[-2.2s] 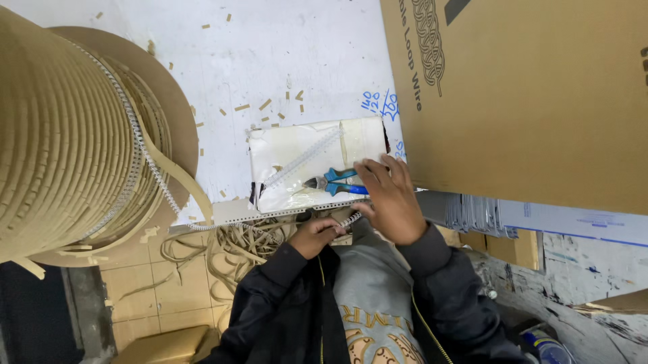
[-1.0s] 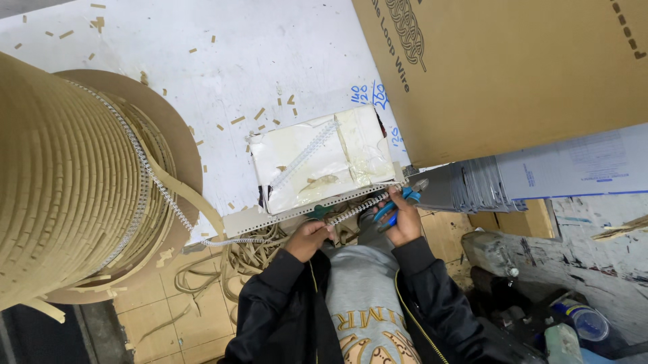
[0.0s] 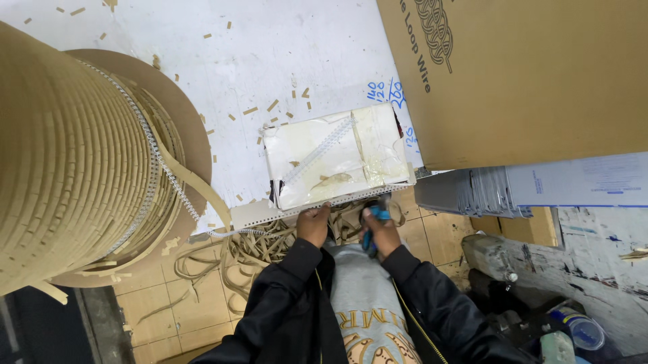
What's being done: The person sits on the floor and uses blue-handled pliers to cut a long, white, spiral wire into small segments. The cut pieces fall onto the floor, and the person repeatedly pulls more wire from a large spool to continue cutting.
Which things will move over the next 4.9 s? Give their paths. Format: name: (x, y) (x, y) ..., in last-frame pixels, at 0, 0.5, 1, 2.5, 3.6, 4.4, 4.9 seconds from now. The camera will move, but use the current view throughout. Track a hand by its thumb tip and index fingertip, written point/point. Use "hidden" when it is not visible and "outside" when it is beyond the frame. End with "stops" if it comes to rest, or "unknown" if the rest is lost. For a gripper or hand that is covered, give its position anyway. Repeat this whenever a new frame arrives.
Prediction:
blue-handled cutting pliers: (378, 213) (343, 215) (355, 223) (356, 210) (413, 195) (345, 215) (369, 218)
long white spiral wire: (289, 224) (290, 234) (291, 234) (279, 234) (283, 246) (279, 243) (281, 241)
short white spiral wire segment: hidden hidden (375, 191) (317, 156) hidden hidden hidden
left hand: (323, 206)/(328, 223) (328, 210)/(333, 211) (342, 199)/(340, 213) (323, 205)/(342, 209) (328, 210)/(332, 222) (328, 207)/(336, 208) (338, 203)/(336, 211)
right hand: (364, 208)/(365, 224) (341, 224)/(345, 216) (342, 228)/(353, 235) (325, 233)/(329, 224) (396, 184)/(399, 187) (344, 225)/(345, 212) (351, 225)/(360, 227)

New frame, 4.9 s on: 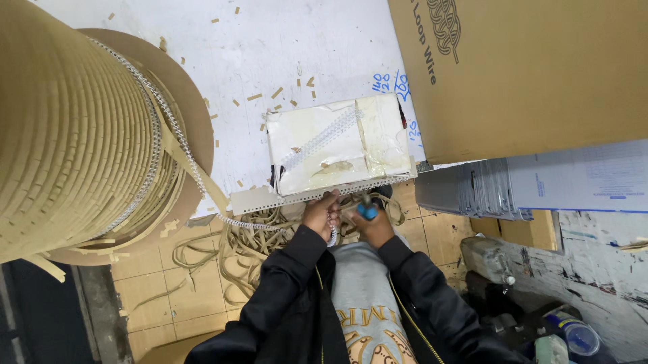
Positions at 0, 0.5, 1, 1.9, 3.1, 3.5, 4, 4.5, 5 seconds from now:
blue-handled cutting pliers: (368, 210) (411, 190) (409, 161) (416, 188) (351, 211) (343, 206) (347, 210) (410, 189) (407, 159)
long white spiral wire: (278, 227) (280, 237) (262, 241) (255, 258) (268, 249) (268, 243) (272, 240) (272, 242) (267, 239)
short white spiral wire segment: (373, 183) (368, 185) (328, 144) hidden hidden hidden hidden hidden hidden
short white spiral wire segment: hidden hidden hidden hidden hidden hidden (372, 183) (370, 186) (326, 142)
left hand: (338, 192)/(335, 201) (337, 194)/(339, 194) (304, 183)/(287, 166) (349, 226)/(349, 227) (329, 195)/(336, 206) (327, 196)/(332, 202) (339, 191)/(334, 203) (339, 194)/(341, 194) (308, 190)/(313, 177)
right hand: (349, 216)/(358, 219) (397, 175)/(395, 184) (388, 160)/(381, 147) (395, 181)/(397, 182) (347, 220)/(348, 213) (343, 213)/(340, 207) (340, 215)/(347, 224) (395, 177)/(391, 186) (385, 155)/(377, 154)

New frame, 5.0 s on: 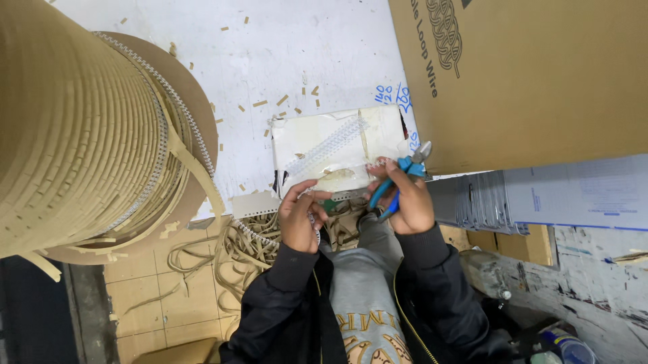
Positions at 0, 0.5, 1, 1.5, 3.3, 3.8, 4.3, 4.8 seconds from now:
blue-handled cutting pliers: (408, 167) (376, 160) (385, 208) (409, 200) (358, 234) (396, 256) (413, 206) (407, 198)
long white spiral wire: (268, 242) (263, 239) (276, 245) (307, 220) (92, 354) (355, 280) (344, 224) (326, 215)
large cardboard wire spool: (97, 133) (97, 133) (97, 133) (97, 133) (46, 138) (91, 138) stops
left hand: (311, 195)/(315, 182) (305, 193)/(314, 181) (361, 199)/(362, 209) (315, 225)/(305, 224) outside (363, 294)/(340, 302) (343, 235)/(341, 237) (325, 227)/(318, 238)
right hand: (387, 162)/(380, 161) (351, 163)/(345, 159) (366, 204)/(367, 206) (390, 189)/(392, 194) (338, 244)/(334, 245) (383, 270)/(360, 233) (397, 199)/(393, 199) (388, 187)/(392, 192)

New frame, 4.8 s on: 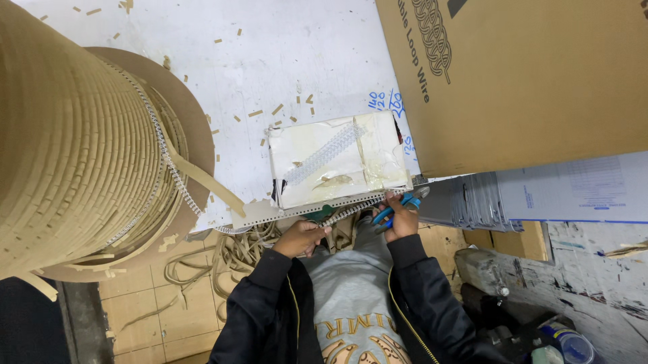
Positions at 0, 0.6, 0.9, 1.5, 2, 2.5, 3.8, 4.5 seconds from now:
blue-handled cutting pliers: (405, 202) (411, 204) (393, 213) (342, 217) (372, 218) (414, 204) (397, 210) (416, 200)
long white spiral wire: (326, 222) (290, 218) (285, 218) (280, 218) (335, 242) (332, 250) (346, 221) (324, 226)
left hand: (326, 234)/(319, 245) (319, 208)/(323, 228) (322, 214)/(331, 216) (328, 217)/(331, 211) (337, 208)/(335, 215) (337, 214)/(340, 215) (352, 227)/(349, 237) (328, 226)/(326, 235)
right hand: (386, 192)/(390, 197) (396, 190)/(396, 196) (382, 204)/(379, 215) (341, 224)/(340, 214) (355, 217)/(359, 233) (399, 193)/(395, 199) (375, 205)/(377, 205) (397, 192)/(404, 195)

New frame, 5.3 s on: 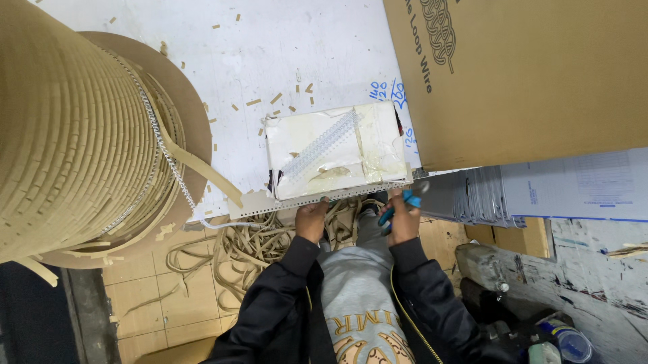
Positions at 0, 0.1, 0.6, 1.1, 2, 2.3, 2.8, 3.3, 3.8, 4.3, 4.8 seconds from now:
blue-handled cutting pliers: (407, 199) (383, 207) (341, 209) (361, 214) (423, 186) (382, 161) (356, 207) (361, 209) (396, 203) (416, 203) (411, 195)
long white spiral wire: (283, 215) (285, 214) (328, 240) (330, 235) (259, 223) (248, 224) (257, 214) (262, 216) (342, 216) (348, 222) (327, 210)
short white spiral wire segment: hidden hidden hidden (368, 191) (365, 194) (322, 152) hidden hidden hidden hidden hidden
left hand: (323, 203)/(326, 212) (329, 205)/(328, 211) (327, 202)/(336, 205) (336, 199)/(330, 206) (324, 211)/(324, 204) (305, 186)/(303, 181) (331, 193)/(347, 195) (349, 187)/(351, 161) (351, 180)/(350, 162) (345, 223)/(351, 222) (324, 211)/(321, 226)
right hand: (393, 193)/(393, 201) (370, 203)/(368, 212) (340, 218)/(344, 201) (345, 222)/(353, 223) (402, 178)/(398, 182) (358, 166)/(356, 156) (328, 226)/(332, 219) (332, 216)/(338, 219) (367, 201)/(367, 201) (397, 194)/(400, 196) (395, 185)/(396, 187)

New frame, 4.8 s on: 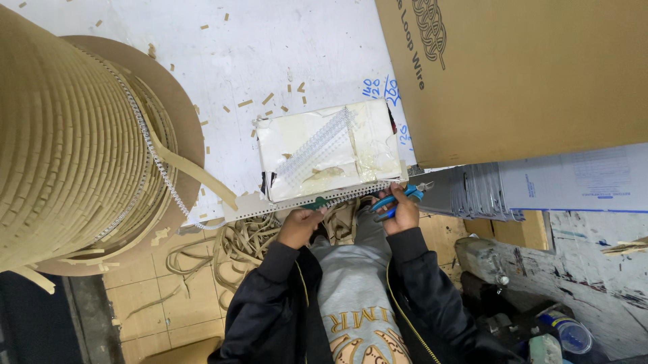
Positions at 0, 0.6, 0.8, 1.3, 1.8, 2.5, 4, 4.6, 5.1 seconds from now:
blue-handled cutting pliers: (408, 193) (352, 211) (340, 212) (341, 211) (341, 211) (405, 193) (379, 172) (404, 198) (412, 190)
long white spiral wire: (324, 210) (324, 243) (323, 244) (268, 228) (330, 239) (266, 228) (246, 235) (270, 232) (287, 213)
short white spiral wire segment: hidden hidden hidden hidden (368, 189) (365, 189) (318, 145) hidden hidden
left hand: (321, 211)/(319, 226) (321, 203)/(330, 208) (320, 203)/(328, 207) (320, 201)/(328, 208) (337, 193)/(334, 208) (334, 198)/(337, 198) (304, 197)/(311, 182) (344, 210)/(343, 216) (322, 208)/(328, 222)
right hand: (392, 184)/(393, 185) (342, 216)/(343, 214) (342, 223)/(344, 201) (343, 218)/(338, 205) (342, 219)/(344, 222) (396, 180)/(391, 189) (360, 171)/(349, 161) (384, 189)/(385, 193) (392, 182)/(398, 184)

